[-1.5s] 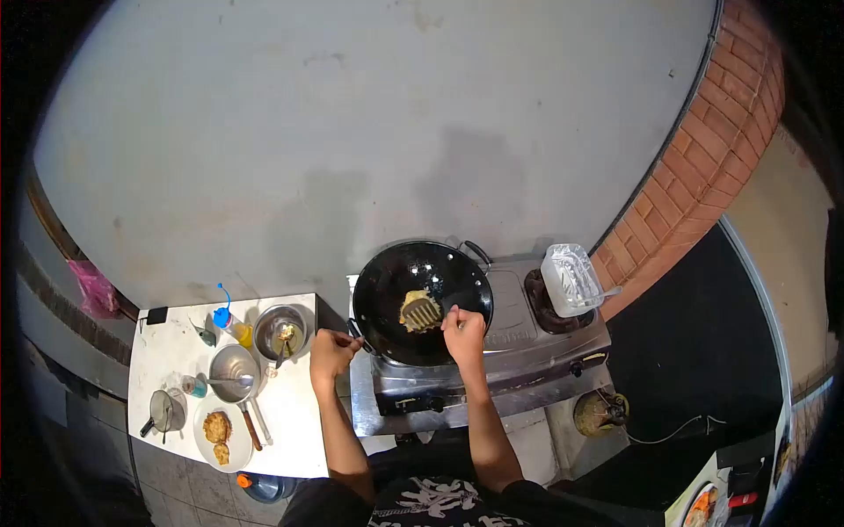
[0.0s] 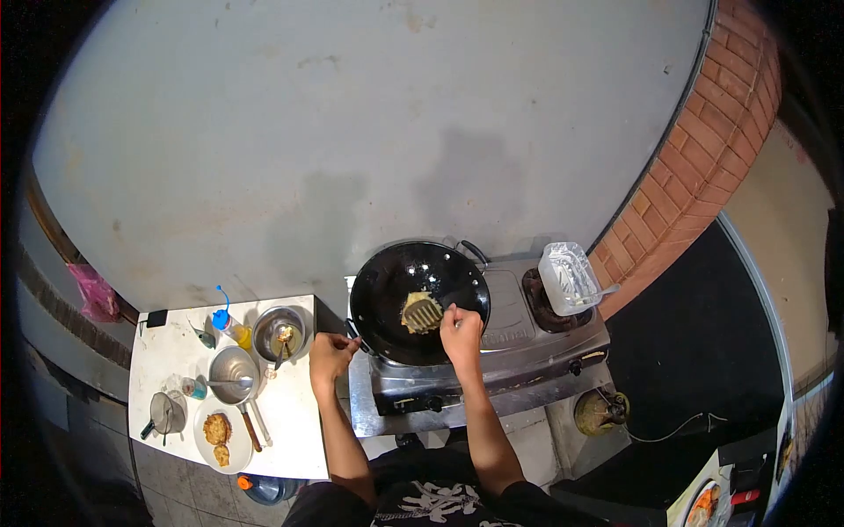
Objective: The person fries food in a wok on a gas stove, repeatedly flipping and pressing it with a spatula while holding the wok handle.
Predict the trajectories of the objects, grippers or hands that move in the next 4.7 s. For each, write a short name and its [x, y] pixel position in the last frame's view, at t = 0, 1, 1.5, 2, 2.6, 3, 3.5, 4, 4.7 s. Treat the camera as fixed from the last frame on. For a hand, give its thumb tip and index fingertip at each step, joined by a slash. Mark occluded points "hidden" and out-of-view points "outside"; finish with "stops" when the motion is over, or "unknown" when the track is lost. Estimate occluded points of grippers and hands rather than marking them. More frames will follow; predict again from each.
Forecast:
slotted metal spatula: [433, 315] [438, 319] [433, 307] [432, 310] [434, 311] [440, 319] [436, 316] [438, 312] [469, 296]
right hand: [449, 306]/[446, 320] [460, 303]/[456, 323] [455, 294]/[451, 313] [454, 301]/[453, 316] [459, 299]/[453, 316] [467, 306]/[463, 329] [457, 307]/[455, 326] [456, 297]/[454, 319] [449, 264]/[465, 271]

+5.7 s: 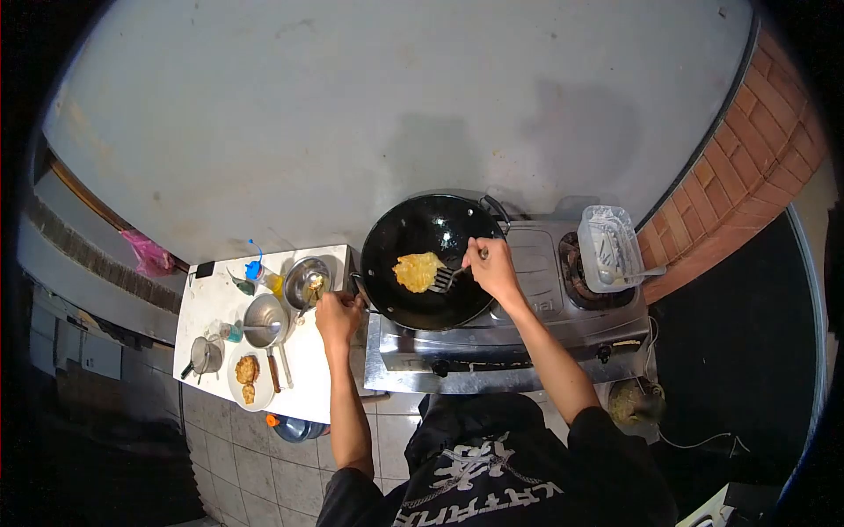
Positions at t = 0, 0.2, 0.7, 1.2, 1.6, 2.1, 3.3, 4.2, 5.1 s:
slotted metal spatula: [454, 273] [451, 274] [466, 258] [402, 220] [457, 246] [438, 262] [424, 220] [458, 273] [450, 267]
golden fritter: [418, 271] [416, 270] [437, 262] [414, 262] [417, 269] [410, 268] [436, 272] stops
right hand: [465, 245]/[467, 261] [464, 246]/[464, 265] [473, 222]/[477, 242] [361, 166]/[377, 174] [447, 196]/[462, 214] [449, 220]/[459, 240] [401, 165]/[417, 177] [473, 246]/[474, 266] [459, 251]/[471, 263]

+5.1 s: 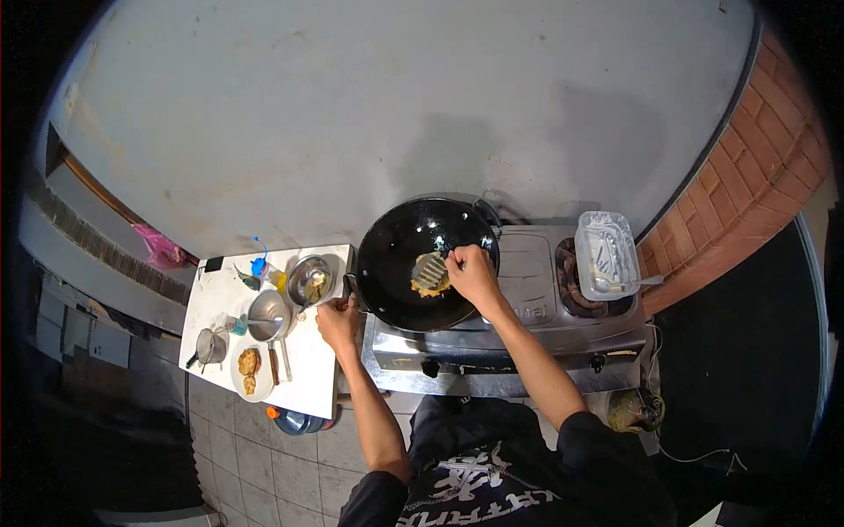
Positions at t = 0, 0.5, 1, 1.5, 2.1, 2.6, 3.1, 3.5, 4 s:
slotted metal spatula: [439, 270] [442, 265] [454, 276] [438, 287] [431, 300] [419, 286] [421, 280] [422, 279] [422, 272]
right hand: [449, 255]/[460, 266] [458, 250]/[462, 264] [475, 261]/[476, 278] [464, 279]/[458, 296] [464, 315]/[455, 330] [435, 287]/[432, 297] [431, 277]/[434, 291] [434, 272]/[437, 289] [436, 269]/[439, 286]

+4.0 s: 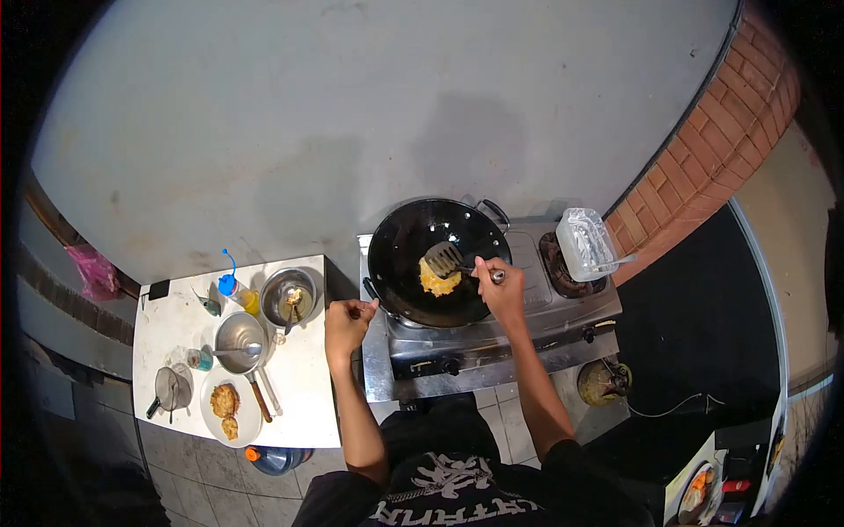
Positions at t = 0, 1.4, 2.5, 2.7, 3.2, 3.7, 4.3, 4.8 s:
slotted metal spatula: [460, 266] [491, 292] [505, 275] [506, 266] [509, 243] [497, 247] [467, 275] [458, 276]
right hand: [477, 261]/[477, 278] [508, 288]/[503, 304] [509, 319]/[508, 311] [513, 324]/[510, 313] [516, 310]/[512, 290] [520, 280]/[513, 268] [481, 274]/[473, 278] [476, 272]/[476, 292]

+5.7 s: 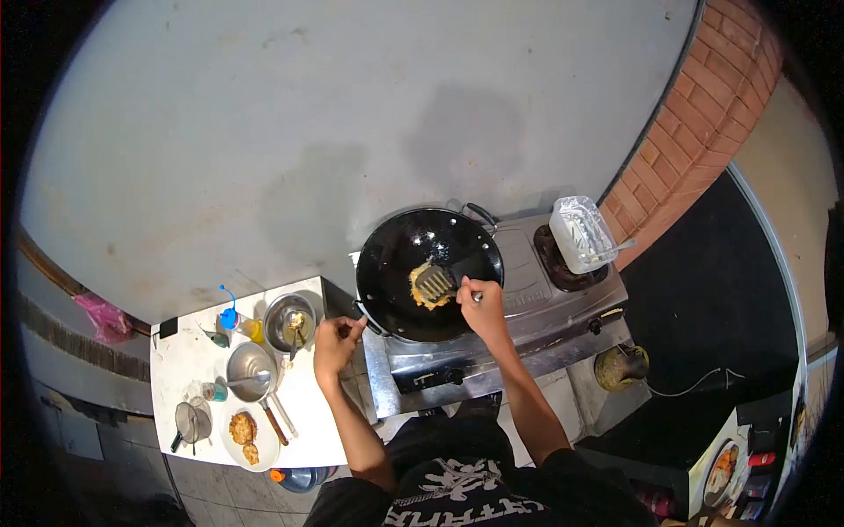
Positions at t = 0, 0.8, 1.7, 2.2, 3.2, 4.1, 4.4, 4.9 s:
left hand: [364, 320]/[358, 329] [369, 323]/[360, 334] [371, 325]/[363, 335] [368, 332]/[361, 341] [379, 336]/[372, 346] [374, 327]/[365, 338] stops

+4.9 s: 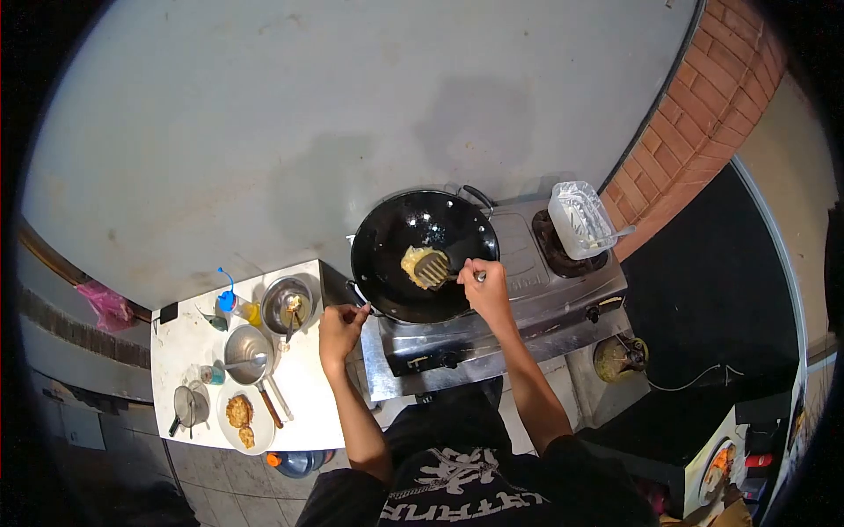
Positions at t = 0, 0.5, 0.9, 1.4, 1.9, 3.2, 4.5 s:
slotted metal spatula: [446, 274] [443, 271] [444, 272] [455, 264] [446, 274] [448, 271] [476, 261]
right hand: [464, 263]/[463, 279] [459, 264]/[459, 274] [457, 263]/[457, 273] [472, 252]/[467, 269] [466, 260]/[464, 277] [473, 262]/[469, 280] [480, 239]/[487, 248]

